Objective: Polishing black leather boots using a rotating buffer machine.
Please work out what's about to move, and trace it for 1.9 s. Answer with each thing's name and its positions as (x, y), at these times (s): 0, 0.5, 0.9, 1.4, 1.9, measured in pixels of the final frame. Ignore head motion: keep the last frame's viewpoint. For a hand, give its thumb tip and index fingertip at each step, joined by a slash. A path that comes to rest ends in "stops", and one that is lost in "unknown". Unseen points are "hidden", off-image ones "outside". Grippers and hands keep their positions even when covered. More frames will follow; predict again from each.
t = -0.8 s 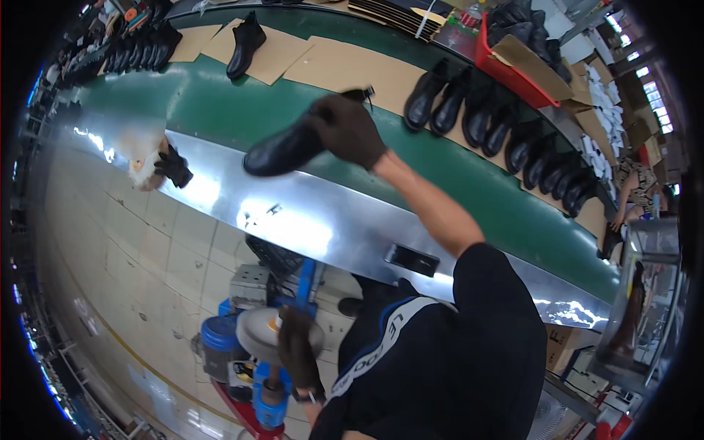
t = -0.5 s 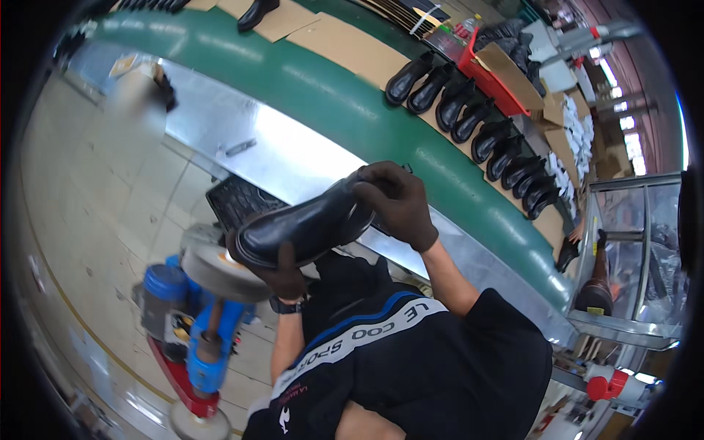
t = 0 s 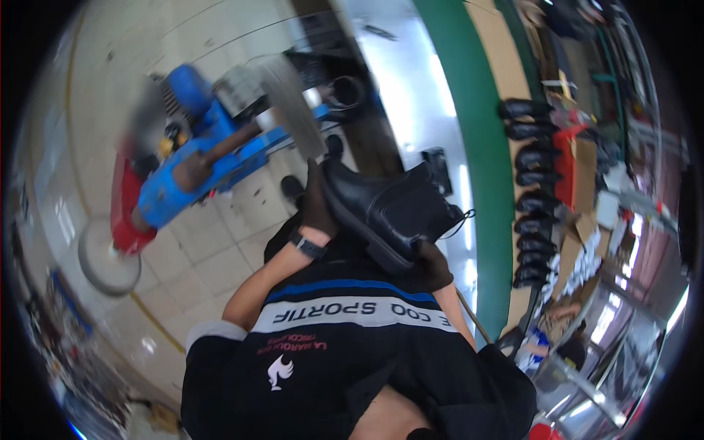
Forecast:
black leather ankle boot: (391, 214) (354, 180) (357, 185) (345, 208) (325, 199)
left hand: (311, 165)/(337, 160) (278, 139)/(314, 133) (279, 142)/(320, 139) (287, 155)/(325, 149) (294, 161)/(328, 152)
right hand: (419, 241)/(400, 220) (347, 220)/(352, 199) (358, 222)/(359, 202) (368, 246)/(355, 190) (344, 219)/(337, 178)

